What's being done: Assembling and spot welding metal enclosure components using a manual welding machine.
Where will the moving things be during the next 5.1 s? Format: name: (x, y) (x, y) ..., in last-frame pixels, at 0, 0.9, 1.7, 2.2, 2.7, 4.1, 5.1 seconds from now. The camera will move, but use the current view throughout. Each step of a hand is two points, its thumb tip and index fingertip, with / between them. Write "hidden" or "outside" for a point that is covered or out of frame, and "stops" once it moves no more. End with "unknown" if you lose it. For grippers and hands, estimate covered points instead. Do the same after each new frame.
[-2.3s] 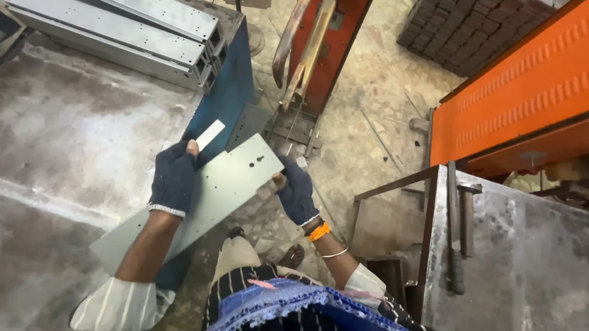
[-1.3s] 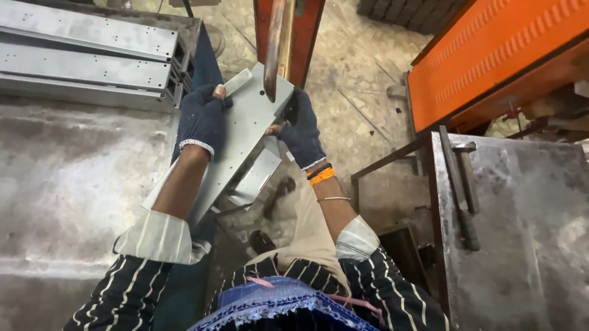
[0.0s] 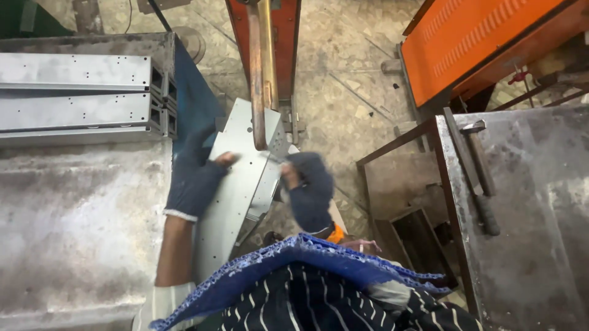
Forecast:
grey sheet-metal enclosure frame: (235, 188) (244, 180) (245, 176) (247, 177) (245, 186) (237, 192) (235, 191)
small flat metal strip: (276, 161) (282, 111) (283, 103) hidden hidden hidden hidden
left hand: (237, 156)/(224, 126) (247, 148)/(234, 124) (251, 146)/(234, 124) (251, 147)/(235, 124) (246, 151)/(234, 129) (243, 162)/(229, 137) (241, 159)/(229, 138)
right hand: (286, 165)/(289, 163) (289, 115)/(290, 106) (290, 117)/(282, 92) (266, 146)/(282, 101) (274, 150)/(282, 108) (279, 128)/(274, 119) (256, 152)/(275, 116)

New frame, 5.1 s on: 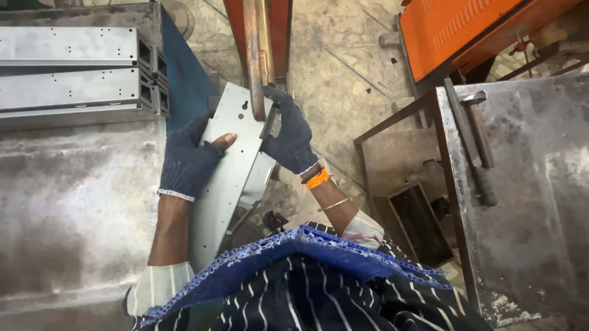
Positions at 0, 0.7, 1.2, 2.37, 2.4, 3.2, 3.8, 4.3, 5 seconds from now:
grey sheet-metal enclosure frame: (227, 170) (228, 171) (222, 169) (218, 164) (219, 166) (195, 175) (181, 163) (191, 168) (235, 197)
left hand: (232, 137)/(219, 115) (232, 138)/(222, 112) (229, 133)/(217, 109) (225, 125)/(212, 102) (226, 125)/(212, 102) (220, 126)/(204, 108) (218, 112)/(198, 98) (210, 104)/(197, 124) (227, 137)/(224, 158)
right hand: (248, 130)/(268, 91) (248, 131)/(268, 92) (245, 129)/(267, 89) (271, 147)/(271, 88) (273, 148)/(271, 87) (278, 166)/(273, 111) (266, 172)/(270, 116) (276, 167)/(272, 110) (294, 129)/(291, 118)

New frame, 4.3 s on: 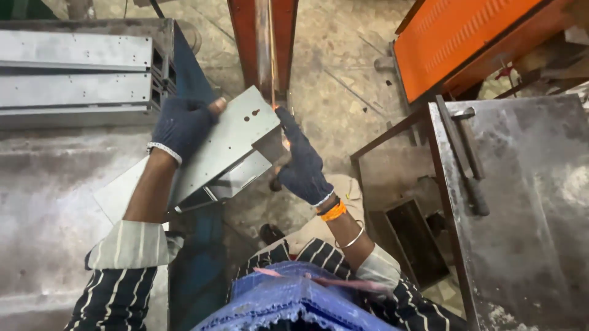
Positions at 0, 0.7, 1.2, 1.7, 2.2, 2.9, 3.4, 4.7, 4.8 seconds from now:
grey sheet-metal enclosure frame: (202, 161) (259, 189) (267, 217) (356, 231) (449, 236) outside hidden outside outside
small flat metal strip: hidden hidden (330, 144) (331, 155) (382, 150) (421, 117) (451, 129) (549, 155) (545, 156)
left hand: (224, 102)/(210, 122) (238, 132)/(233, 153) (247, 155)/(242, 172) (328, 167)/(316, 151) (375, 159)/(366, 165) (410, 127)/(401, 127) (440, 134)/(441, 131) (550, 148)/(541, 150) (546, 149)/(536, 153)
right hand: (282, 164)/(281, 109) (300, 128)/(297, 119) (332, 135)/(332, 132) (351, 155)/(345, 146) (389, 207)/(398, 179) (426, 209)/(447, 205) (546, 197)/(574, 202) outside outside

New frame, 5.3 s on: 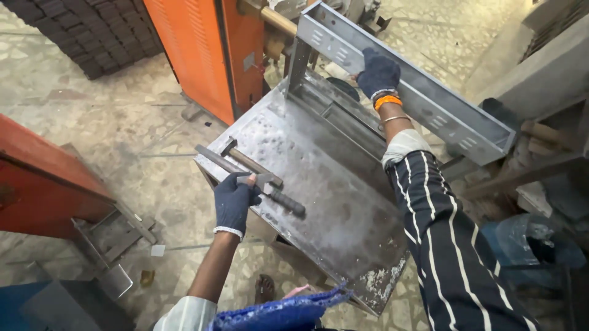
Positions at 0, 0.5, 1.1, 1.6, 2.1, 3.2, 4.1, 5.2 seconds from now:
grey sheet-metal enclosure frame: (387, 106) (387, 127) (164, 278) stops
small flat metal strip: (252, 180) (254, 176) (192, 229) (131, 285) hidden hidden hidden (75, 305)
long flat hand file with dark handle: (248, 180) (248, 180) (260, 181) (235, 186) outside outside outside (244, 167)
left hand: (252, 175)/(254, 177) (251, 172)/(255, 170) (184, 224)/(190, 221) (125, 273)/(141, 278) outside outside outside (82, 295)/(102, 294)
right hand: (351, 75)/(365, 56) (330, 95)/(330, 68) (276, 197)/(274, 191) (237, 214)/(245, 199) outside outside outside (258, 187)/(261, 182)

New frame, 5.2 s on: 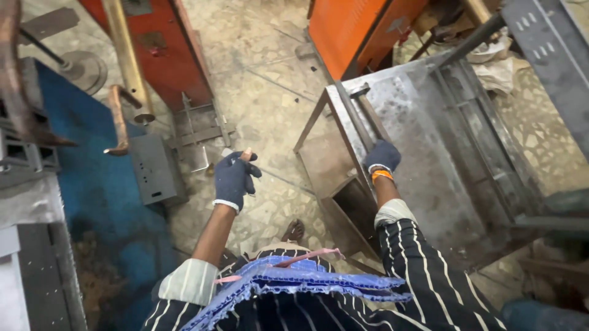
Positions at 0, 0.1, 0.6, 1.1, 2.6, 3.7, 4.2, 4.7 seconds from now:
grey sheet-metal enclosure frame: (26, 280) (26, 280) (26, 280) outside (277, 190) (237, 201) (229, 171) (218, 175)
small flat metal strip: (238, 154) (223, 156) (102, 205) hidden (227, 183) (115, 229) (105, 209) (95, 180)
long flat hand file with dark handle: (359, 129) (355, 126) (365, 149) stops
left hand: (249, 149)/(255, 158) (229, 156)/(236, 164) (109, 204)/(113, 194) (43, 261)/(48, 273) (250, 178)/(257, 201) (123, 232)/(125, 220) (108, 212)/(113, 208) (101, 178)/(104, 174)
right hand: (372, 151)/(375, 148) (370, 150)/(374, 149) (180, 189)/(175, 172) (132, 224)/(126, 204) (269, 182)/(258, 165) (177, 205)/(184, 194) (170, 161)/(182, 132) (152, 205)/(141, 136)

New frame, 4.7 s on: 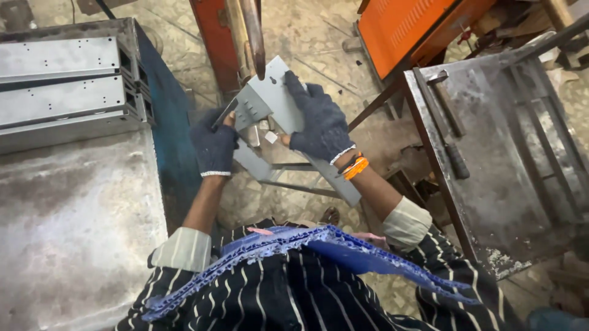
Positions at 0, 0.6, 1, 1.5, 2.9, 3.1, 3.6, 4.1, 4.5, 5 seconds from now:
grey sheet-metal enclosure frame: (294, 138) (299, 148) (299, 147) (299, 147) (309, 145) (307, 144) (309, 143) (312, 142) stops
small flat metal strip: (225, 114) (241, 90) (243, 88) (248, 84) (240, 97) (238, 98) stops
left hand: (233, 113)/(231, 111) (266, 101)/(253, 75) (267, 97)/(253, 78) (266, 94)/(249, 63) (244, 97)/(236, 88) (244, 96)/(235, 92) (244, 101)/(237, 89) (243, 95)/(237, 90) (245, 98)/(241, 95) (273, 130)/(241, 89)
right hand: (282, 139)/(290, 71) (279, 136)/(287, 72) (276, 135)/(289, 73) (282, 134)/(291, 72) (279, 136)/(278, 82) (278, 140)/(279, 88) (279, 143)/(277, 87) (276, 138)/(278, 84) (277, 139)/(279, 86) (283, 144)/(280, 91)

